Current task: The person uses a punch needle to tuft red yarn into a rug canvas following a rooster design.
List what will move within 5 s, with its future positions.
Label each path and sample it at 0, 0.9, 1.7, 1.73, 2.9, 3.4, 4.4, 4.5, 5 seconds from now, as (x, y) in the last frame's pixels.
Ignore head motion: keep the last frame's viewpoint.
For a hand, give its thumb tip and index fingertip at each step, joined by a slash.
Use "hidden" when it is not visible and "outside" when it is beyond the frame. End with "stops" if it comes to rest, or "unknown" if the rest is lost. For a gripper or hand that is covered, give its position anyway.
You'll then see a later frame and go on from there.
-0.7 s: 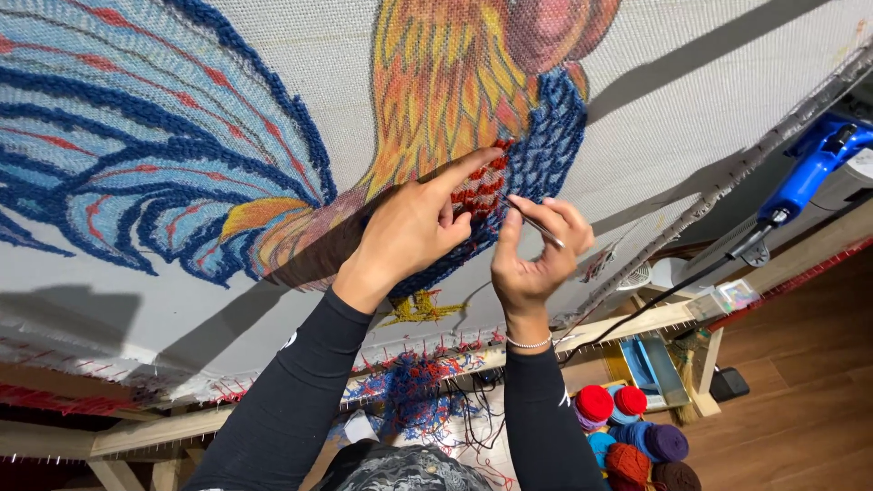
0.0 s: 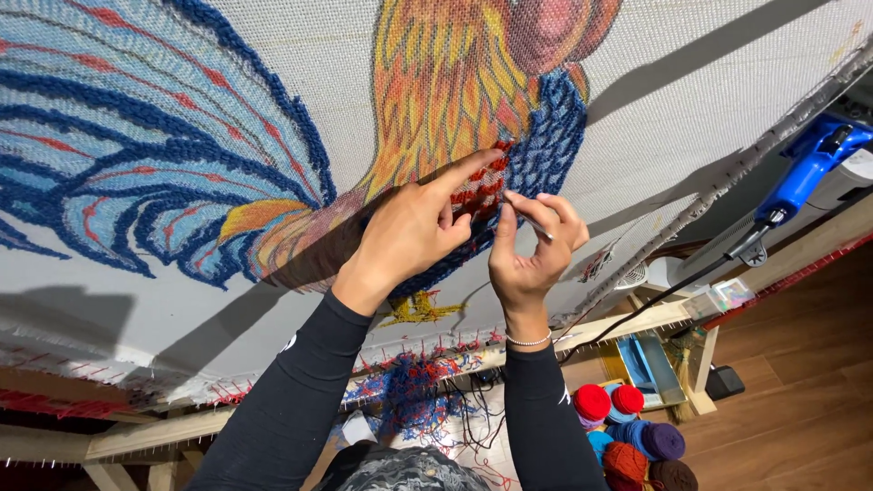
right hand: (509, 209)/(513, 199) (505, 211)/(510, 199) (505, 207)/(510, 198) (504, 208)/(510, 199) (506, 208)/(513, 199) (503, 206)/(511, 198) (507, 210)/(515, 202) (508, 205)/(515, 196) (505, 221)/(511, 217)

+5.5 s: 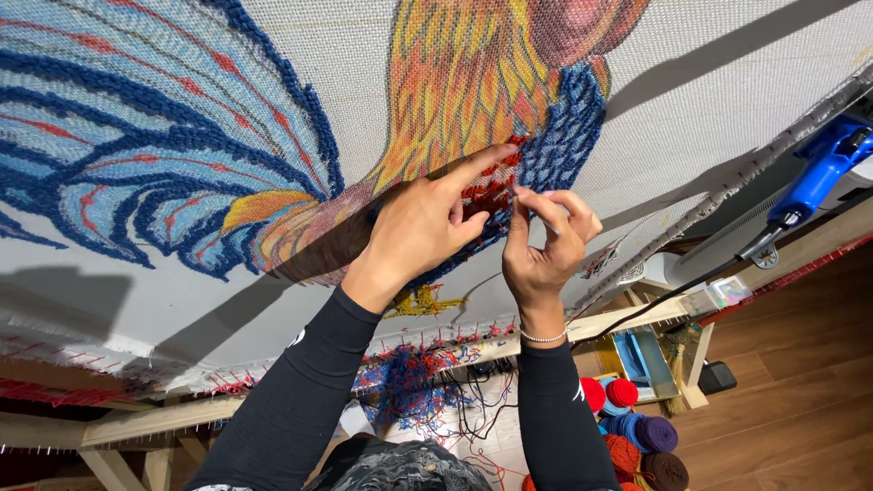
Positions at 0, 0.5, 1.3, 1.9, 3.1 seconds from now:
slim metal tweezers: (540, 217) (566, 235) (576, 216) (538, 203) (522, 199)
left hand: (487, 219)/(508, 144) (489, 220)/(494, 160) (484, 238)/(476, 235) (479, 210)/(481, 156) (475, 196)/(474, 123)
right hand: (515, 202)/(521, 193) (539, 227)/(543, 220) (580, 212)/(572, 202) (527, 204)/(534, 192) (506, 192)/(514, 179)

